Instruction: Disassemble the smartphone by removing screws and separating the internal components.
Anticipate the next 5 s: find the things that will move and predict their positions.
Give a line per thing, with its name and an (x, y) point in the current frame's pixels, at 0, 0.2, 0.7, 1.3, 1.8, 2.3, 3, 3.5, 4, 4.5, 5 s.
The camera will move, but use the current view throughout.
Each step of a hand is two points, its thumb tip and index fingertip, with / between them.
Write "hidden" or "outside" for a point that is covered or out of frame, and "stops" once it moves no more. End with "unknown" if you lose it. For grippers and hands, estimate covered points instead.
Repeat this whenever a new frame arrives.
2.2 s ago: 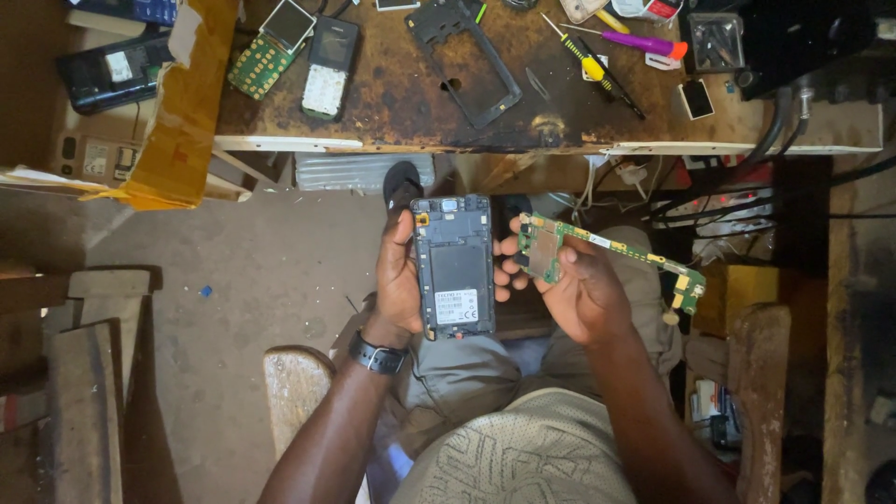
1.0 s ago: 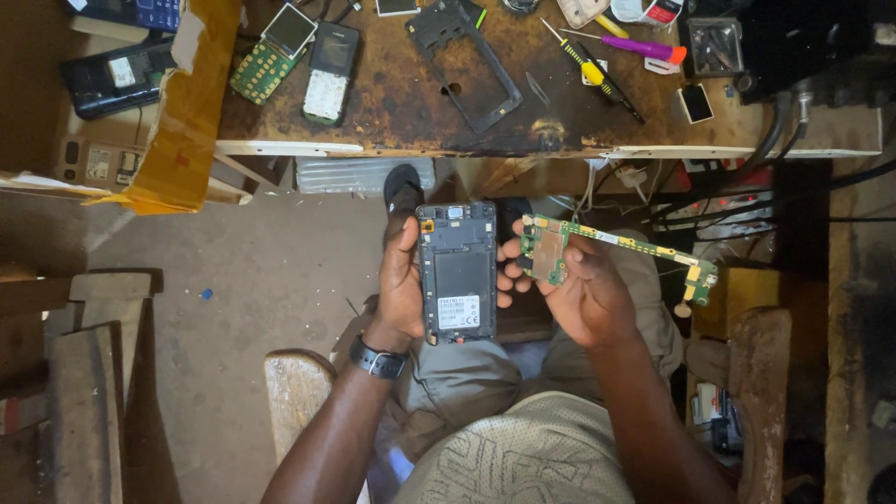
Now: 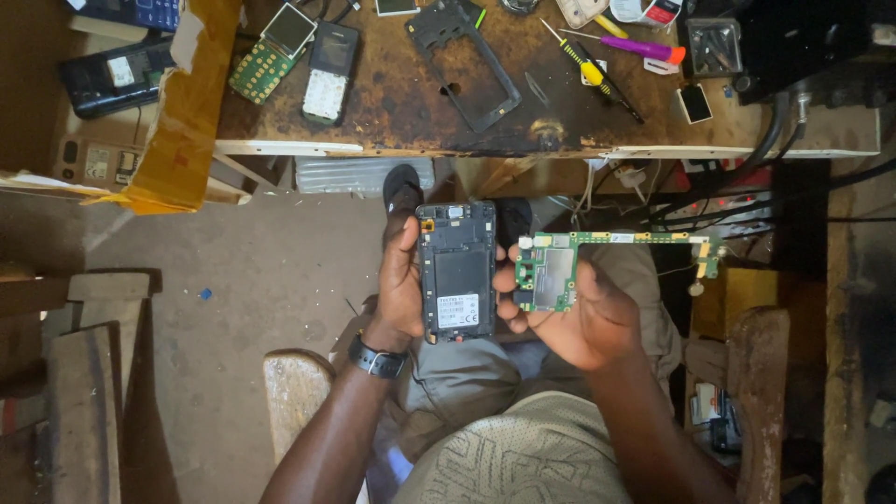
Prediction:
black smartphone chassis with cracked screen: (456, 272) (457, 271) (455, 271) (452, 270) (445, 258) (442, 253) (442, 247) (456, 233) (429, 248) (434, 247) (437, 250)
green L-shaped motherboard: (566, 259) (564, 258) (562, 258) (562, 266) (542, 157) (475, 34) (480, 40) stops
left hand: (415, 225)/(477, 225) (415, 226)/(482, 229) (413, 232)/(477, 235) (396, 233)/(483, 233) (398, 215)/(466, 219) (367, 215)/(476, 229) (359, 209)/(477, 220) (420, 216)/(439, 189) (366, 213)/(474, 192) (365, 216)/(489, 200) (369, 216)/(492, 203)
right hand: (584, 272)/(508, 249) (580, 272)/(505, 248) (588, 274)/(504, 251) (562, 277)/(539, 246) (530, 154)/(543, 134) (484, 45)/(514, 30) (483, 277)/(477, 275) (465, 272)/(475, 251) (444, 316)/(442, 294) (496, 289)/(486, 275) (497, 286)/(490, 275)

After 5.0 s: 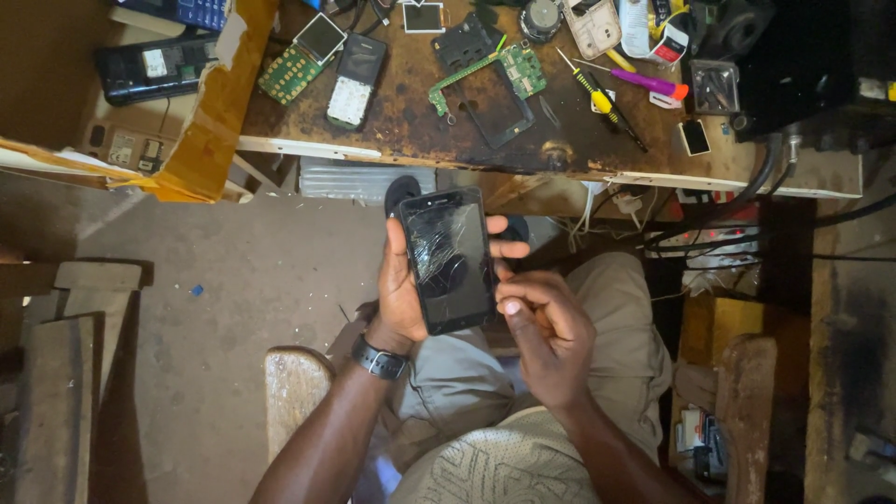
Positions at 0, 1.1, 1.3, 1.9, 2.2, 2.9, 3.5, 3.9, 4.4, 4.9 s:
black smartphone chassis with cracked screen: (449, 260) (451, 263) (451, 263) (448, 259) (451, 263) (450, 262) (448, 262) (448, 260) (454, 251) (493, 240)
left hand: (386, 222)/(506, 219) (392, 221)/(508, 222) (393, 221)/(509, 221) (386, 219)/(501, 216) (393, 221)/(505, 222) (395, 222)/(504, 221) (389, 222)/(501, 221) (389, 225)/(499, 221) (404, 230)/(487, 215) (454, 239)/(458, 204)
right hand: (508, 299)/(501, 287) (510, 301)/(503, 285) (510, 300)/(503, 284) (514, 297)/(505, 281) (507, 297)/(501, 284) (484, 309)/(479, 292) (478, 309)/(469, 288) (441, 329)/(457, 289) (434, 327)/(458, 279) (514, 309)/(518, 272)

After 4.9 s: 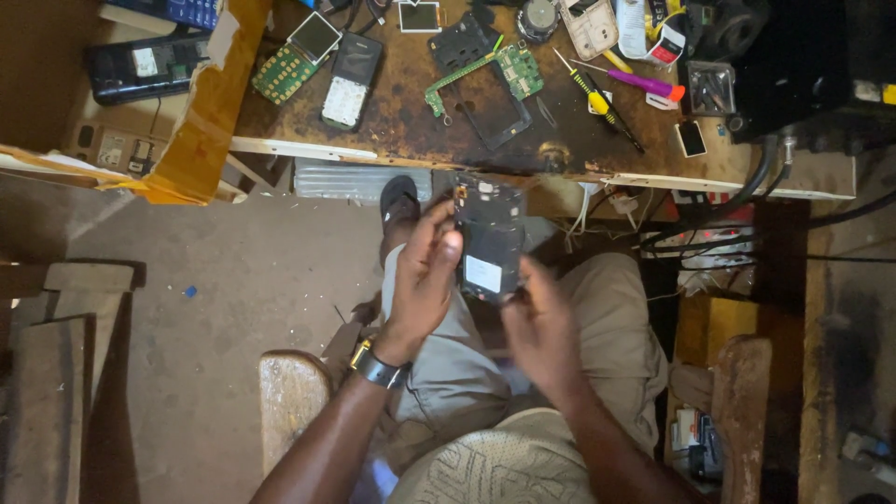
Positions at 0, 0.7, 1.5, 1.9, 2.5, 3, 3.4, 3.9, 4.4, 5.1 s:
left hand: (451, 238)/(455, 203) (483, 253)/(475, 222) (474, 256)/(459, 249) (477, 258)/(460, 251) (478, 259)/(465, 254) (472, 259)/(461, 254) (473, 261)/(462, 256) (473, 262)/(461, 253) (471, 260)/(458, 255) (472, 256)/(468, 252)

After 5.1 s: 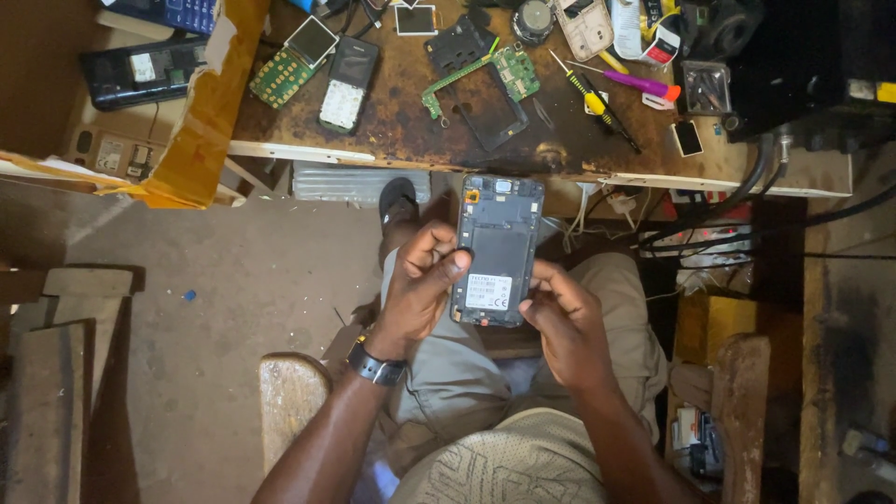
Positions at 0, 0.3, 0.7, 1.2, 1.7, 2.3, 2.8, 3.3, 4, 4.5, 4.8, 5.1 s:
black smartphone chassis with cracked screen: (497, 251) (498, 250) (554, 222) (563, 221) (564, 221) (535, 232) (458, 256) (447, 259) (445, 251) (449, 243) (443, 228) (481, 218)
left hand: (470, 255)/(466, 250) (473, 254)/(469, 245) (505, 296)/(493, 238) (488, 274)/(500, 240) (487, 281)/(500, 266) (476, 267)/(486, 216) (430, 246)/(508, 230) (406, 238)/(486, 216) (442, 261)/(450, 197) (458, 247)/(441, 195) (461, 244)/(419, 195) (488, 249)/(439, 186)
right hand: (522, 304)/(510, 265) (523, 305)/(515, 267) (564, 281)/(567, 249) (570, 292)/(580, 252) (575, 290)/(579, 249) (551, 294)/(557, 254) (460, 324)/(465, 276) (459, 335)/(457, 300) (508, 124)/(534, 95) (520, 81)/(541, 68) (492, 181)/(493, 159) (506, 226)/(503, 210)

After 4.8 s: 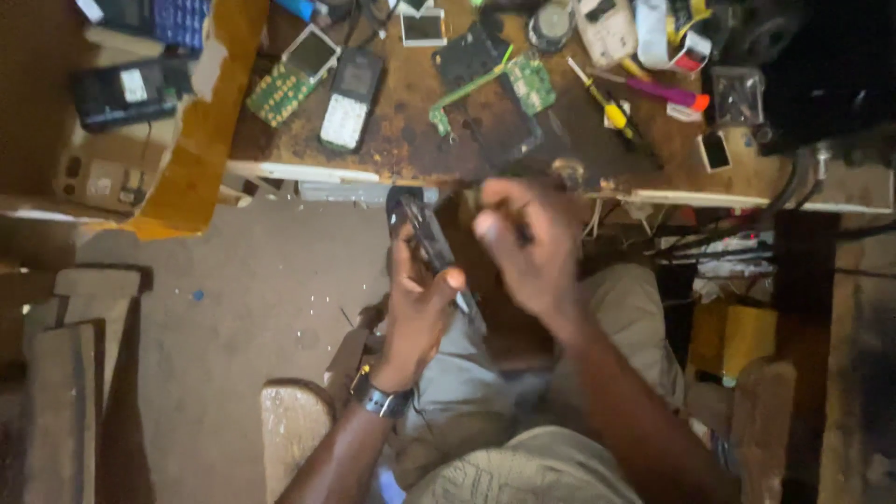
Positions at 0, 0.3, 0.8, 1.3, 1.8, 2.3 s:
black smartphone chassis with cracked screen: (441, 259) (480, 248) (508, 297) (506, 304) (505, 313) (505, 316)
left hand: (459, 279)/(416, 222) (488, 282)/(437, 213) (497, 329)/(484, 257) (501, 334)/(487, 260) (495, 342)/(480, 255) (499, 348)/(484, 253)
right hand: (490, 215)/(493, 189) (507, 256)/(504, 238) (520, 276)/(512, 261) (519, 279)/(503, 268) (513, 292)/(500, 274) (516, 293)/(499, 267)

